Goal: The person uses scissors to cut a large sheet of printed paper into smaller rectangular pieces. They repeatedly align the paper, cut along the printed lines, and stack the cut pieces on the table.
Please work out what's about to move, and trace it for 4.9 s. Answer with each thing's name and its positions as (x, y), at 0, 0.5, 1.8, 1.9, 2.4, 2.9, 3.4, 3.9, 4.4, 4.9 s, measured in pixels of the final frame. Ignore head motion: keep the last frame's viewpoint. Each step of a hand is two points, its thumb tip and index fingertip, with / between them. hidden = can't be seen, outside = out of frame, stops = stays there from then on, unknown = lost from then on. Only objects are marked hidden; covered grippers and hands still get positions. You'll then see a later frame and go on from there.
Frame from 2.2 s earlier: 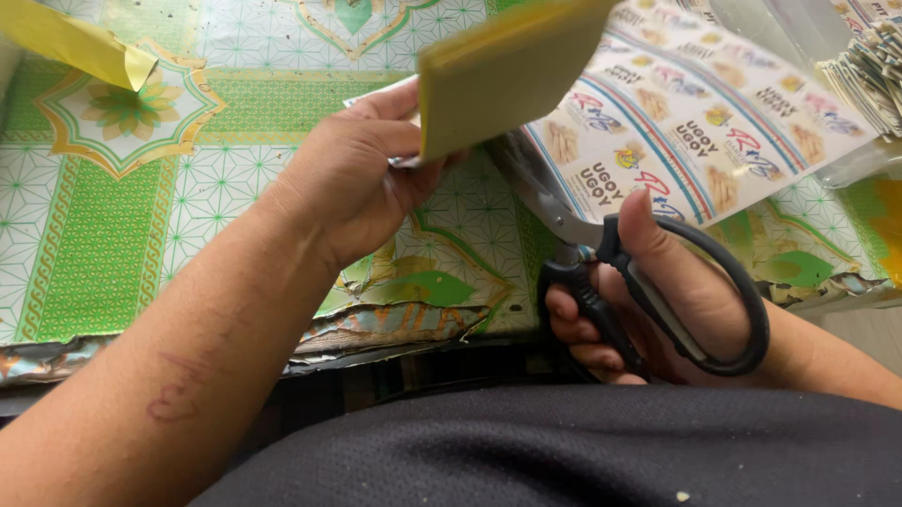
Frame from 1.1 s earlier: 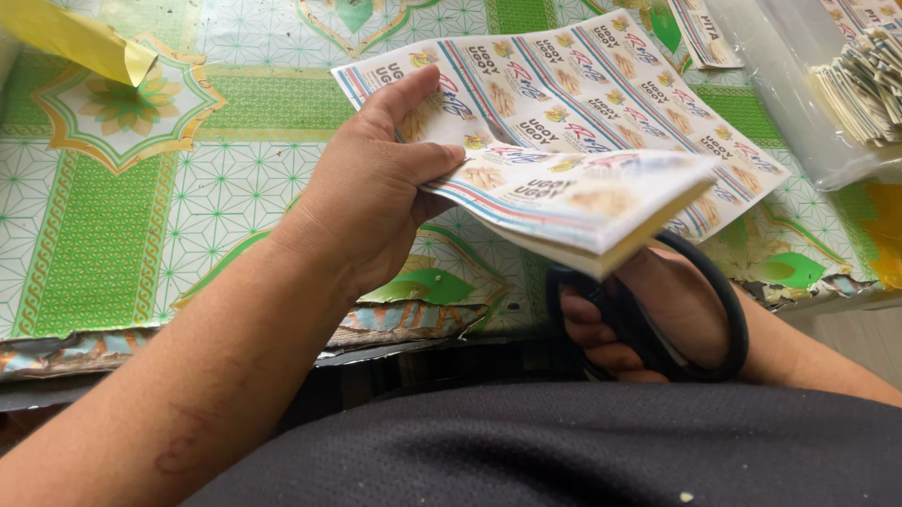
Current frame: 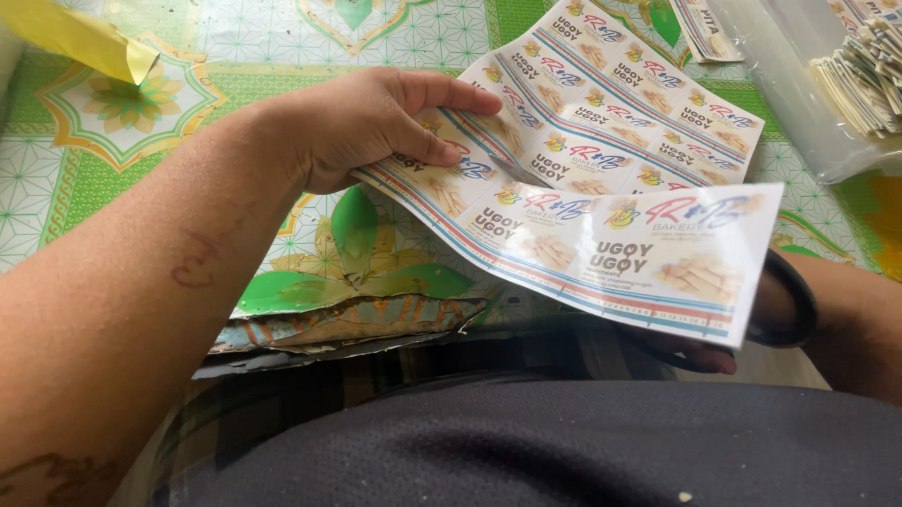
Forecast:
black-handled scissors: (782, 303) (798, 298) (652, 229) (644, 218) (613, 201) (598, 184) (577, 185) (662, 134) (807, 103) (731, 113)
large printed label sheets: (606, 120) (601, 110) (629, 121) (627, 115) (625, 109) (632, 111) (617, 113) (599, 166) stops
printed label strip: (543, 232) (558, 217) (522, 238) (529, 232) (531, 226) (535, 248) (524, 249) (455, 174) (507, 116) (503, 136)
left hand: (457, 158)/(496, 110) (461, 146)/(497, 98) (460, 133)/(515, 84) (463, 130)/(518, 82) (470, 121)/(521, 74) (458, 123)/(507, 90) (447, 121)/(496, 90) (370, 74)/(389, 44) (364, 56)/(381, 25) (403, 126)/(422, 62)
right hand: (667, 270)/(660, 295) (666, 253)/(658, 291) (693, 201)/(620, 278) (683, 181)/(604, 256) (644, 180)/(577, 239) (637, 145)/(554, 215) (594, 161)/(548, 222) (639, 168)/(632, 190) (730, 153)/(731, 135) (651, 154)/(692, 138)

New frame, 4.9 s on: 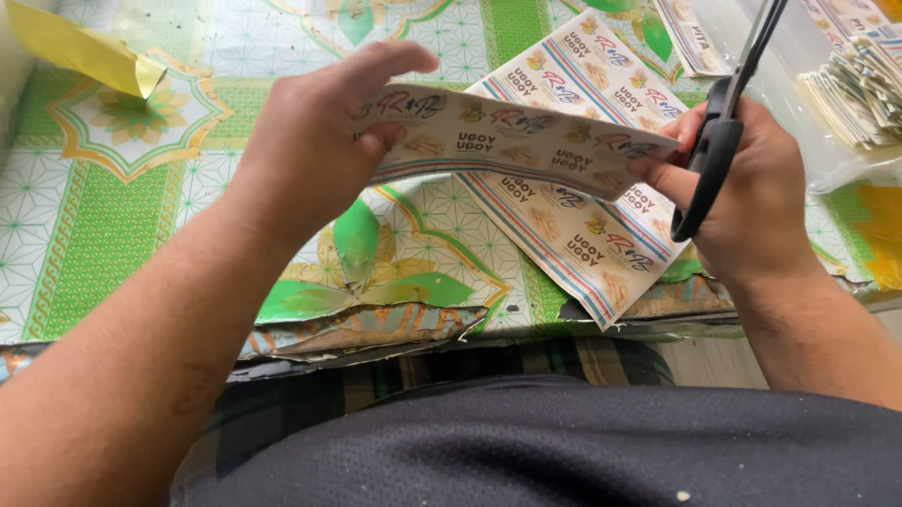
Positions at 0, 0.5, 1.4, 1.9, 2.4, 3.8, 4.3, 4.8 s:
black-handled scissors: (723, 120) (723, 234) (653, 257) (656, 259) (654, 259) (650, 286) (645, 280) (634, 264)
printed label strip: (500, 141) (485, 107) (519, 156) (524, 153) (542, 176) (466, 144) (501, 137) (531, 153)
left hand: (403, 131)/(422, 68) (383, 142)/(399, 77) (425, 176)/(446, 116) (433, 171)/(457, 111) (457, 183)/(481, 123) (428, 152)/(436, 101) (463, 151)/(466, 93) (496, 168)/(500, 107)
right hand: (645, 160)/(686, 144) (814, 197)/(673, 309) (698, 229)/(637, 334) (712, 225)/(645, 334) (706, 223)/(641, 329) (744, 298)/(627, 351) (725, 258)/(628, 357) (706, 237)/(592, 287)

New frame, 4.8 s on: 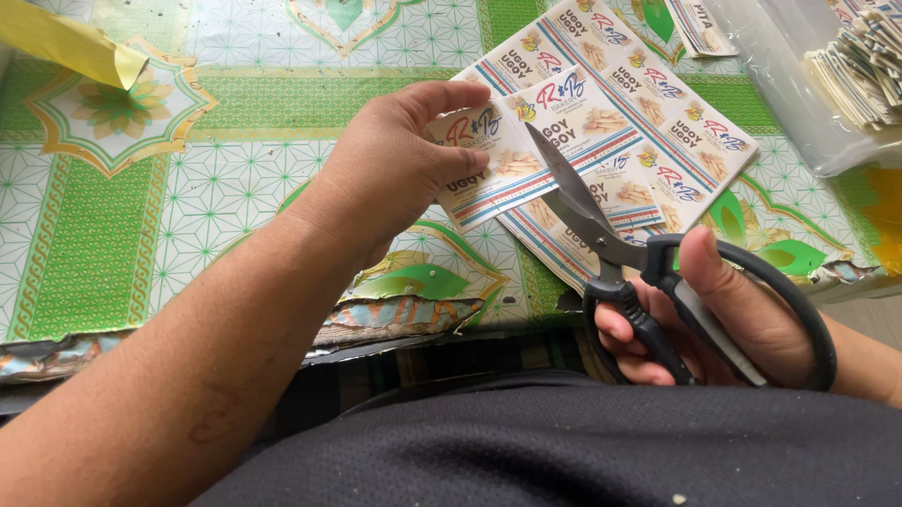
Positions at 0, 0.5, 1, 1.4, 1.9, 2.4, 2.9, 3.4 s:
black-handled scissors: (630, 258) (626, 263) (615, 254) (612, 251) (609, 238) (687, 169) (671, 148) (654, 160)
printed label strip: (524, 145) (527, 145) (535, 175) (517, 195) (521, 203) (481, 190) (544, 196) (548, 222)
left hand: (488, 161)/(492, 97) (495, 160)/(497, 97) (512, 181)/(511, 116) (520, 193)/(523, 142) (517, 189)/(522, 142) (472, 184)/(476, 123) (543, 184)/(514, 160) (540, 242)/(531, 175)
right hand: (704, 229)/(588, 281) (680, 242)/(624, 336) (665, 226)/(613, 332) (657, 219)/(602, 327) (657, 207)/(623, 315) (673, 200)/(675, 230) (632, 188)/(685, 209) (622, 202)/(651, 211)

